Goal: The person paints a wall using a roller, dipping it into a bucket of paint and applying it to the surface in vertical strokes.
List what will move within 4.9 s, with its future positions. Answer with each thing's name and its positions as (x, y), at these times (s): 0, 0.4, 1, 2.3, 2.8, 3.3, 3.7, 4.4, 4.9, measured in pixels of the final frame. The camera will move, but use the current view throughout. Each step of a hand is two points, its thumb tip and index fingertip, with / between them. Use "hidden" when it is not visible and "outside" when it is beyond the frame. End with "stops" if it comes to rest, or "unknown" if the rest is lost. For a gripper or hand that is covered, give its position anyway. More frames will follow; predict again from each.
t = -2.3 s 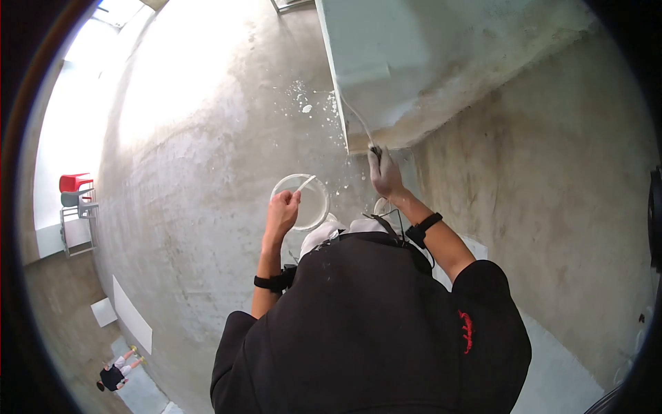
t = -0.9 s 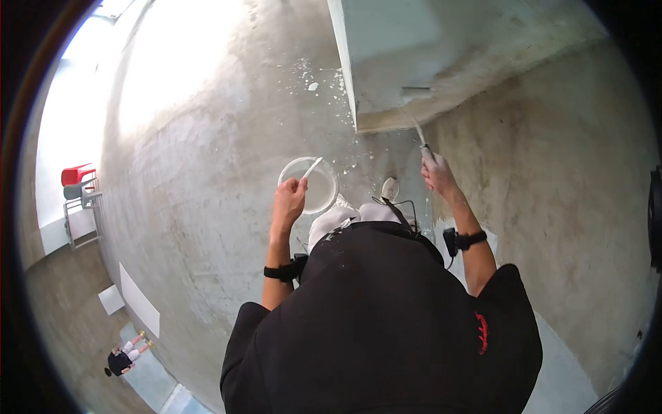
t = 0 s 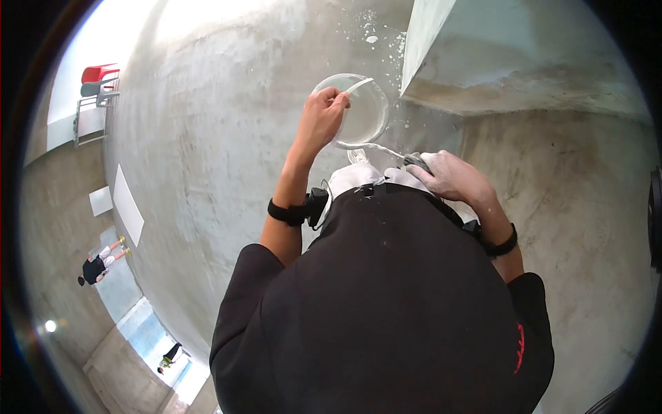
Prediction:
white plastic paint bucket: (353, 110) (353, 109) (354, 110) (359, 109) (369, 108) (374, 113) (390, 107) (370, 115) (347, 116)
paint roller: (374, 147) (371, 135) (376, 136) (376, 133) (384, 138) (391, 138) (397, 141) (384, 145) (363, 150)
left hand: (347, 95)/(345, 104) (342, 98)/(344, 110) (344, 99)/(345, 111) (355, 104)/(356, 117) (363, 93)/(361, 107) (368, 94)/(364, 109) (385, 91)/(379, 104) (372, 92)/(369, 101) (353, 97)/(351, 103)
right hand: (414, 168)/(431, 173) (403, 148)/(420, 156) (402, 149)/(416, 159) (404, 150)/(405, 152) (415, 158)/(414, 158) (430, 167)/(437, 172) (433, 173)/(437, 173) (415, 179)/(424, 190) (385, 196)/(393, 207)

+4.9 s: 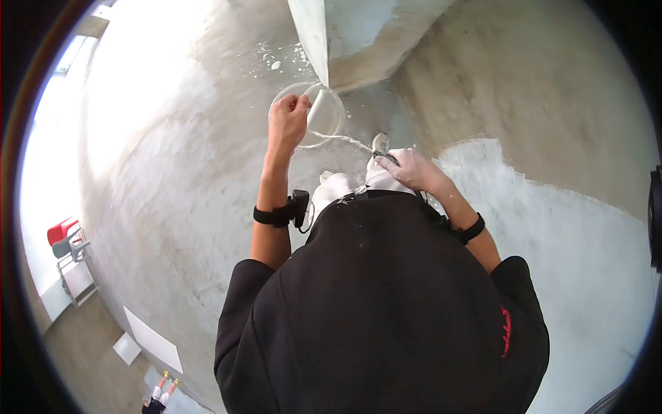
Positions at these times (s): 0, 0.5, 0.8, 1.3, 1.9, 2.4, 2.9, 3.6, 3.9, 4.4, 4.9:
white plastic paint bucket: (310, 116) (312, 119) (321, 103) (338, 87) (329, 80) (331, 84) (331, 81) (315, 86) (305, 88) (297, 94) (301, 92)
paint roller: (339, 138) (340, 139) (351, 131) (376, 103) (388, 121) (388, 100) (400, 100) (445, 24) outside hidden hidden
left hand: (307, 96)/(307, 105) (304, 96)/(305, 105) (311, 79)/(311, 89) (325, 60)/(326, 72) (316, 53)/(318, 65) (318, 55)/(321, 67) (316, 52)/(320, 64) (291, 66)/(296, 63) (282, 69)/(289, 72) (261, 75)/(281, 78) (267, 71)/(287, 75)
right hand: (380, 160)/(391, 168) (385, 158)/(399, 168) (401, 151)/(414, 162) (426, 133)/(434, 147) (438, 142)/(449, 159) (434, 130)/(447, 148) (441, 129)/(454, 146) (459, 58)/(456, 74) (465, 18)/(458, 28) unknown

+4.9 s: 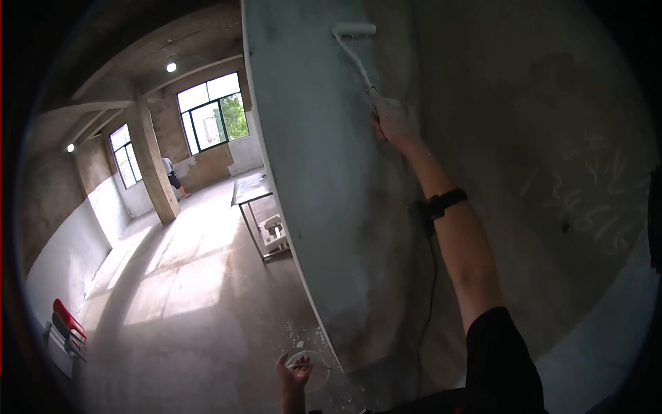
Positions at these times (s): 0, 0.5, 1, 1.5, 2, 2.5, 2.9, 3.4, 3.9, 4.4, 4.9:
paint roller: (357, 62) (365, 109) (377, 205) (374, 271) (374, 314) (383, 264) (373, 187) (357, 86) (352, 19) (355, 19) (382, 143)
left hand: (285, 353)/(299, 357) (286, 352)/(298, 357) (287, 352)/(298, 356) (289, 356)/(303, 360) (293, 361)/(306, 366) (292, 363)/(305, 368) (292, 361)/(304, 366) (289, 361)/(301, 365) (278, 363)/(290, 368) (274, 355)/(286, 359) (277, 355)/(290, 359)
right hand: (372, 96)/(376, 123) (381, 151)/(381, 168) (388, 242)/(389, 263) (387, 305)/(389, 317) (384, 332)/(385, 347) (392, 293)/(394, 308) (389, 223)/(387, 220) (371, 119)/(380, 145) (362, 37)/(370, 56) (365, 42)/(372, 61) (396, 179)/(399, 201)

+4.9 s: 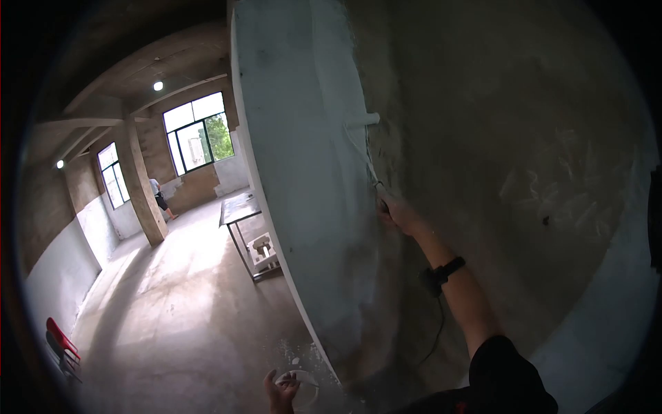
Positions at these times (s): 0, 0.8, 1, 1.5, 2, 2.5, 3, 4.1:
paint roller: (365, 155) (368, 294) (359, 267) (344, 149) (335, 43) (344, 36) (366, 164) (384, 280)
right hand: (380, 189)/(385, 210) (384, 319)/(382, 331) (370, 294)/(368, 308) (352, 177)/(361, 200) (337, 63)/(342, 81) (352, 49)/(359, 70) (381, 201)/(386, 218) (399, 301)/(397, 300)

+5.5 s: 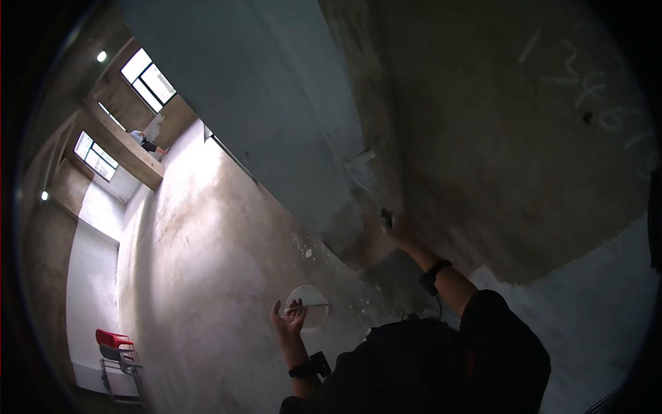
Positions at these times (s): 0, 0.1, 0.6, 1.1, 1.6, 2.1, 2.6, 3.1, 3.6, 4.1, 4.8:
paint roller: (365, 187) (369, 202) (382, 210) (377, 208) (357, 178) (330, 136) (341, 153) (339, 138) (343, 144) (341, 141) (358, 163)
right hand: (382, 223)/(385, 217) (385, 230)/(385, 225) (401, 248)/(397, 243) (395, 245)/(393, 244) (376, 218)/(375, 217) (349, 178)/(351, 175) (356, 188)/(359, 186) (350, 177)/(354, 179) (355, 182)/(362, 182) (356, 182)/(363, 180) (370, 196)/(373, 198)

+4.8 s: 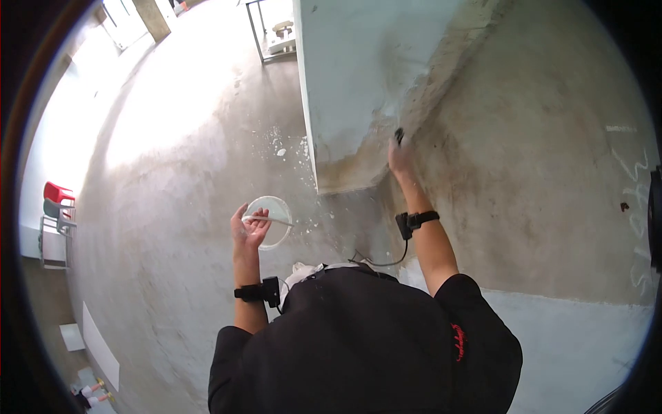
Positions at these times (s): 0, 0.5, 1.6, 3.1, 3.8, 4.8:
white plastic paint bucket: (267, 223) (264, 218) (274, 209) (280, 209) (282, 207) (277, 211)
paint roller: (399, 101) (395, 127) (389, 102) (357, 148) (370, 96) (411, 55)
right hand: (392, 138)/(392, 142) (395, 159)/(396, 162) (384, 135)/(387, 134) (360, 180)/(363, 182) (375, 128)/(377, 132) (412, 89)/(410, 97)

